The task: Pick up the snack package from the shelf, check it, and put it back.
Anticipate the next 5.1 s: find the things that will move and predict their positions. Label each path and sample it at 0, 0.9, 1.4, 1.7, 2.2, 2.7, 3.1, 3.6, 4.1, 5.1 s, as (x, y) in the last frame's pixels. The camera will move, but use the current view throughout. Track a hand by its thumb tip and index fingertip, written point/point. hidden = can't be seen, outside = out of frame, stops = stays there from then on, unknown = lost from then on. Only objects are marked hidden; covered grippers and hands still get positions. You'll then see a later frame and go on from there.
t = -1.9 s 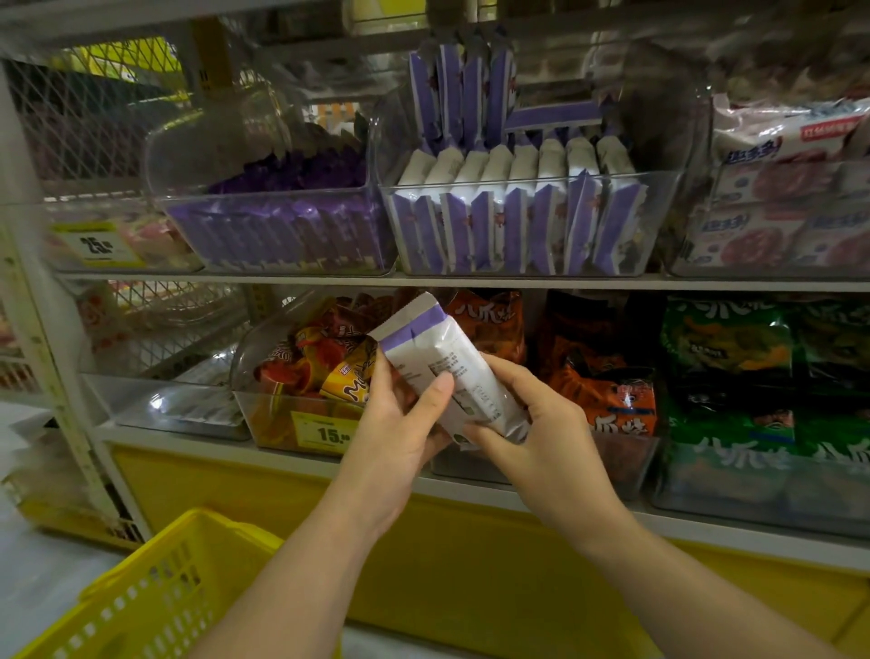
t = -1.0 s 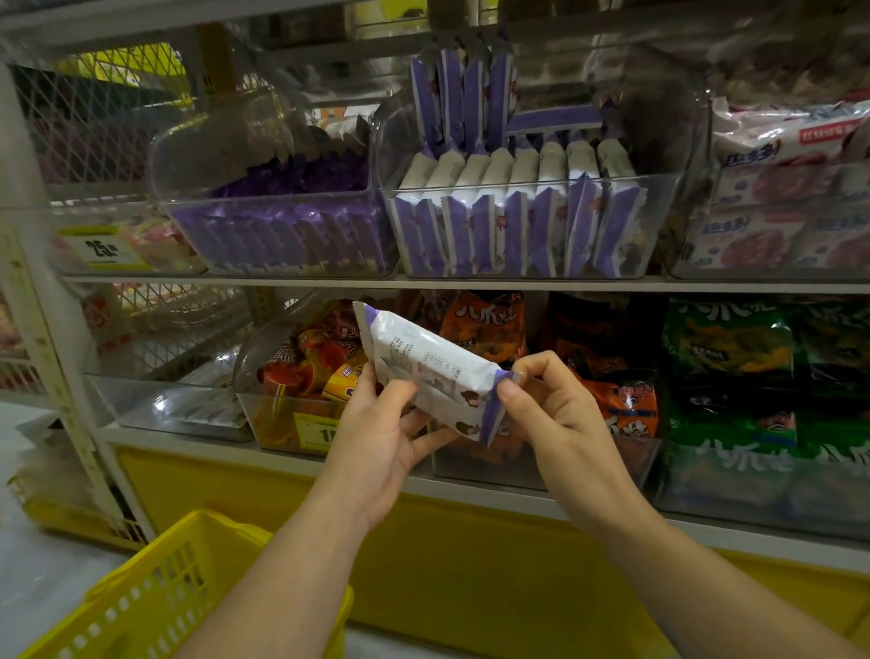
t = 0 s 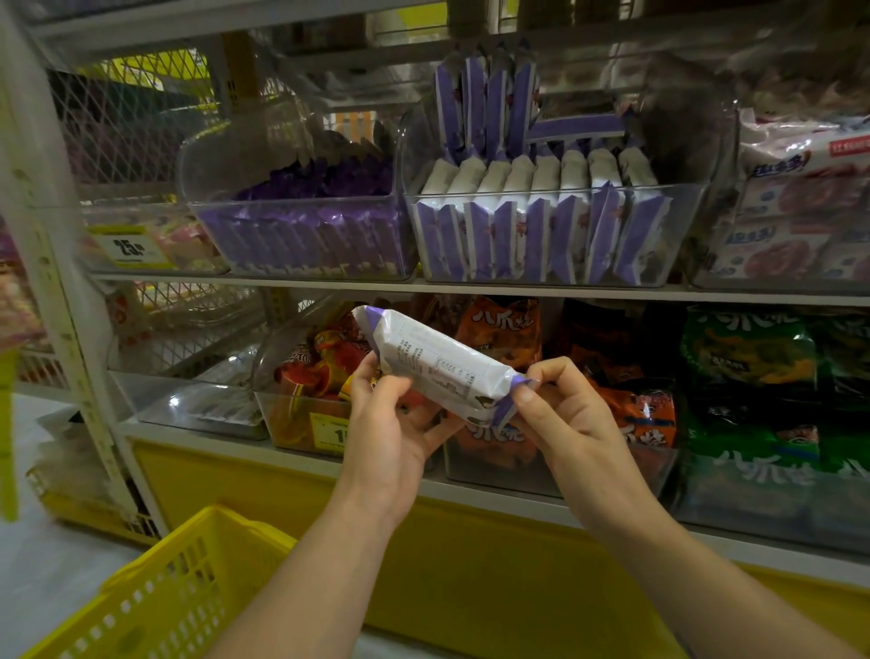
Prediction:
white and purple seaweed roll packet: (442, 364) (590, 185) (655, 149) (643, 142) (643, 227) (640, 262) (642, 256) stops
white and purple seaweed roll packet: (576, 125) (576, 125) (576, 125) (576, 125) (576, 125) (576, 125) (573, 122) (559, 142) (544, 120) (548, 129)
left hand: (406, 375)/(392, 338) (685, 145)/(642, 45) (697, 79)/(726, 11) (652, 164)/(648, 198) (622, 177)/(626, 195) (611, 177)/(626, 186) (519, 119)/(540, 89) (495, 128)/(474, 39) (502, 129)/(501, 68) (499, 119)/(518, 69)
right hand: (518, 390)/(521, 404) (634, 234)/(659, 50) (686, 69)/(694, 23) (656, 57)/(669, 44) (626, 177)/(625, 127) (645, 168)/(685, 178) (602, 115)/(619, 123) (571, 126)/(564, 78) (517, 115)/(513, 54) (514, 106)/(504, 77)

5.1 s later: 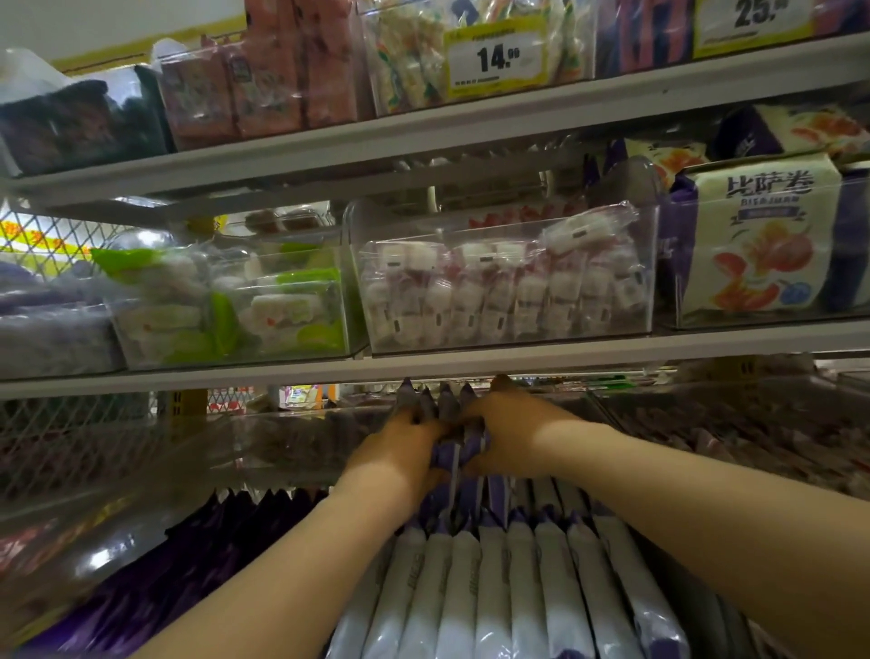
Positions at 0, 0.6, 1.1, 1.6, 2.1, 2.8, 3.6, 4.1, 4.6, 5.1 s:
white and purple seaweed roll packet: (498, 462) (586, 460) (606, 465) (609, 472) (610, 475) (610, 471) (611, 460) stops
bunch of white and purple snack packets: (446, 451) (529, 447) (533, 447) (536, 457) (534, 456) (533, 453) (532, 445) stops
white and purple seaweed roll packet: hidden hidden hidden hidden hidden (401, 474) (401, 543) outside outside outside
left hand: (443, 468)/(459, 414) (515, 442)/(522, 402) (508, 484)/(487, 412) (401, 467)/(417, 464) (387, 524)/(386, 511) (384, 474)/(391, 469) (358, 450)/(353, 468) outside outside outside
right hand: (458, 466)/(445, 426) (538, 445)/(528, 409) (547, 476)/(529, 395) (493, 460)/(472, 420) (495, 464)/(474, 421) (496, 465)/(473, 419) (413, 632)/(404, 495) outside outside outside

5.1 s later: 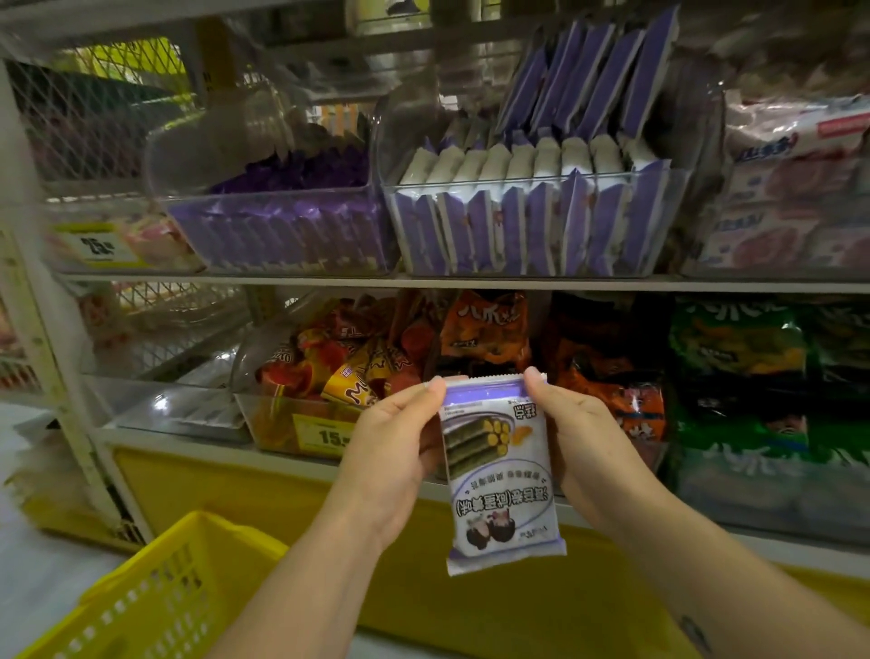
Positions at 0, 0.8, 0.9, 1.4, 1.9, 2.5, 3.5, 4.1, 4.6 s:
white and purple seaweed roll packet: (499, 473) (491, 406) (495, 388) (452, 411) (469, 423) (453, 399) (525, 402) (498, 437) (464, 422)
left hand: (439, 380)/(474, 389) (438, 409)/(439, 378) (448, 397)/(444, 367) (459, 418)/(452, 366) (448, 416)/(429, 345) (421, 409)/(407, 368) (496, 433)/(508, 414) (477, 442)/(478, 432) (425, 407)/(464, 428)
right hand: (521, 369)/(480, 400) (512, 394)/(480, 406) (510, 387)/(485, 379) (474, 436)/(474, 370) (480, 460)/(471, 381) (551, 376)/(542, 384) (539, 359)/(507, 336) (494, 380)/(458, 367) (470, 401)/(427, 399)

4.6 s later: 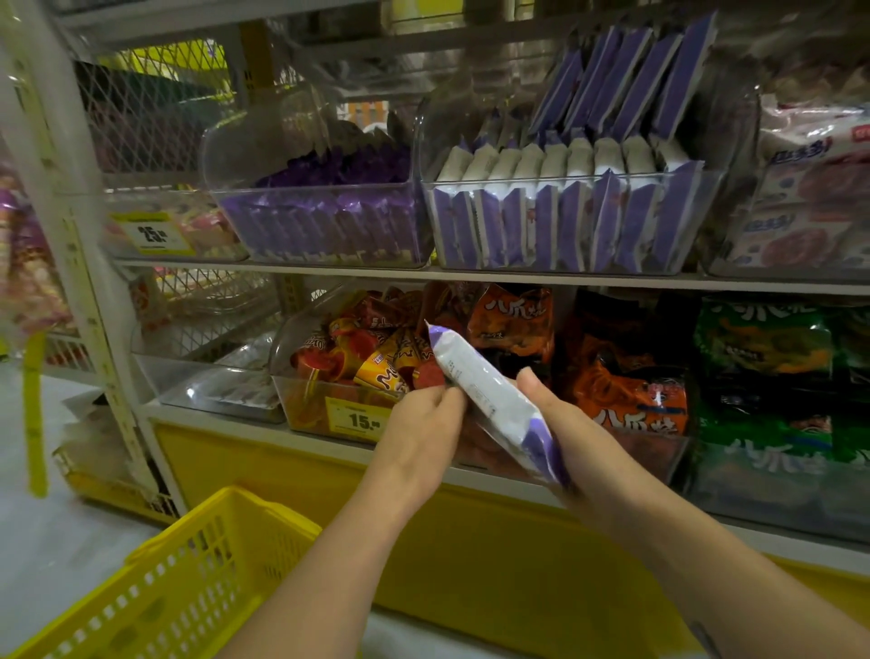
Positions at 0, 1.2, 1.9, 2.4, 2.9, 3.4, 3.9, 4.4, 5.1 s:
white and purple seaweed roll packet: (496, 405) (459, 66) (469, 74) (467, 76) (467, 89) (467, 104) (467, 119) stops
white and purple seaweed roll packet: hidden hidden hidden hidden (489, 84) (494, 80) (461, 290) (490, 398) (486, 411)
left hand: (456, 393)/(493, 413) (469, 64)/(465, 27) (471, 70)/(468, 68) (456, 95)/(466, 96) (467, 110)/(479, 86) (423, 15)/(422, 35) (419, 271)/(426, 252) (467, 364)/(472, 339) (441, 343)/(475, 348)
right hand: (506, 382)/(462, 382) (509, 114)/(497, 127) (471, 143)/(481, 143) (480, 129)/(474, 123) (502, 25)/(499, 45) outside (539, 264)/(539, 276) (509, 342)/(485, 341) (530, 339)/(491, 351)

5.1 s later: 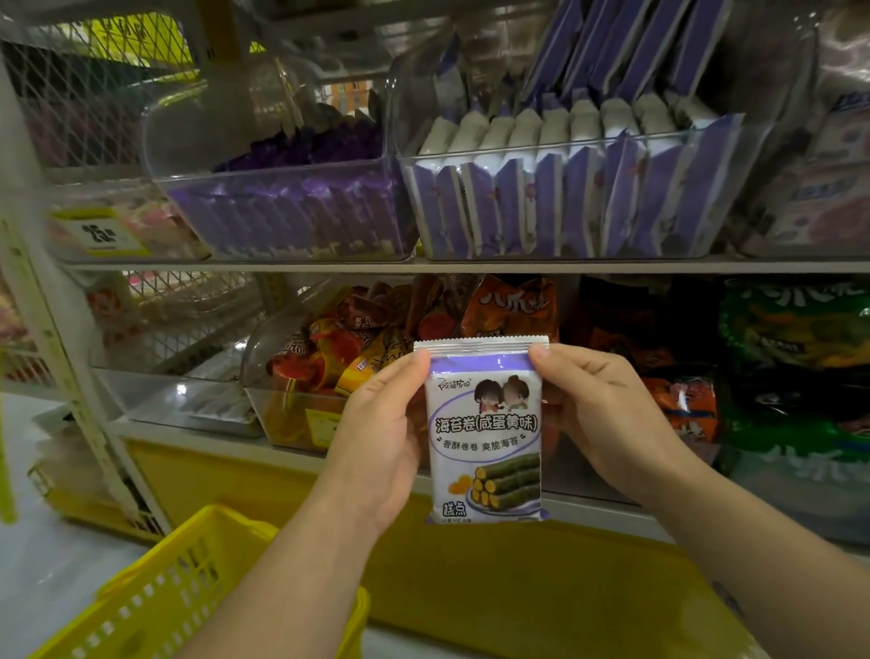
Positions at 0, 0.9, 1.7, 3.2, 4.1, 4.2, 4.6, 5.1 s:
white and purple seaweed roll packet: (484, 429) (497, 377) (487, 392) (453, 394) (423, 348) (424, 350) (449, 286) outside
left hand: (429, 349)/(469, 354) (442, 392)/(440, 344) (473, 414)/(497, 384) (482, 414)/(450, 333) (412, 368)/(359, 290) (401, 361)/(361, 288) (465, 368)/(385, 233) (431, 22)/outside
right hand: (534, 341)/(488, 357) (508, 388)/(485, 401) (487, 428)/(457, 400) (495, 404)/(508, 402) (512, 395)/(507, 393) (506, 396)/(503, 395) (508, 314)/(493, 260) (414, 25)/outside

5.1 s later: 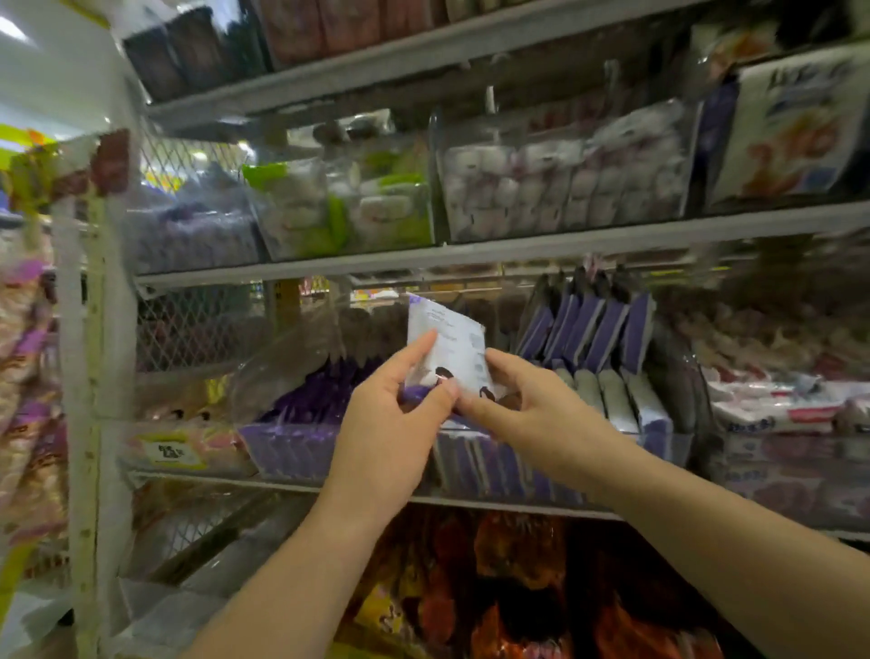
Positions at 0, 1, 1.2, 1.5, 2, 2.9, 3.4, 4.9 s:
white and purple seaweed roll packet: (447, 353) (442, 325) (458, 321) (478, 318) hidden hidden hidden hidden
white and purple seaweed roll packet: hidden hidden hidden hidden hidden hidden (500, 339) (467, 584)
left hand: (453, 381)/(434, 319) (450, 321)/(444, 294) (462, 320)/(459, 297) (479, 319)/(472, 299) (465, 359)/(459, 358) (470, 346)/(473, 345) (467, 352)/(470, 340) (467, 620)/(467, 578)
right hand: (443, 393)/(445, 363) (471, 334)/(476, 321) (488, 327)/(486, 307) (490, 325)/(486, 310) (495, 328)/(485, 312) (487, 367)/(489, 362) (503, 302)/(482, 303) outside/(534, 609)

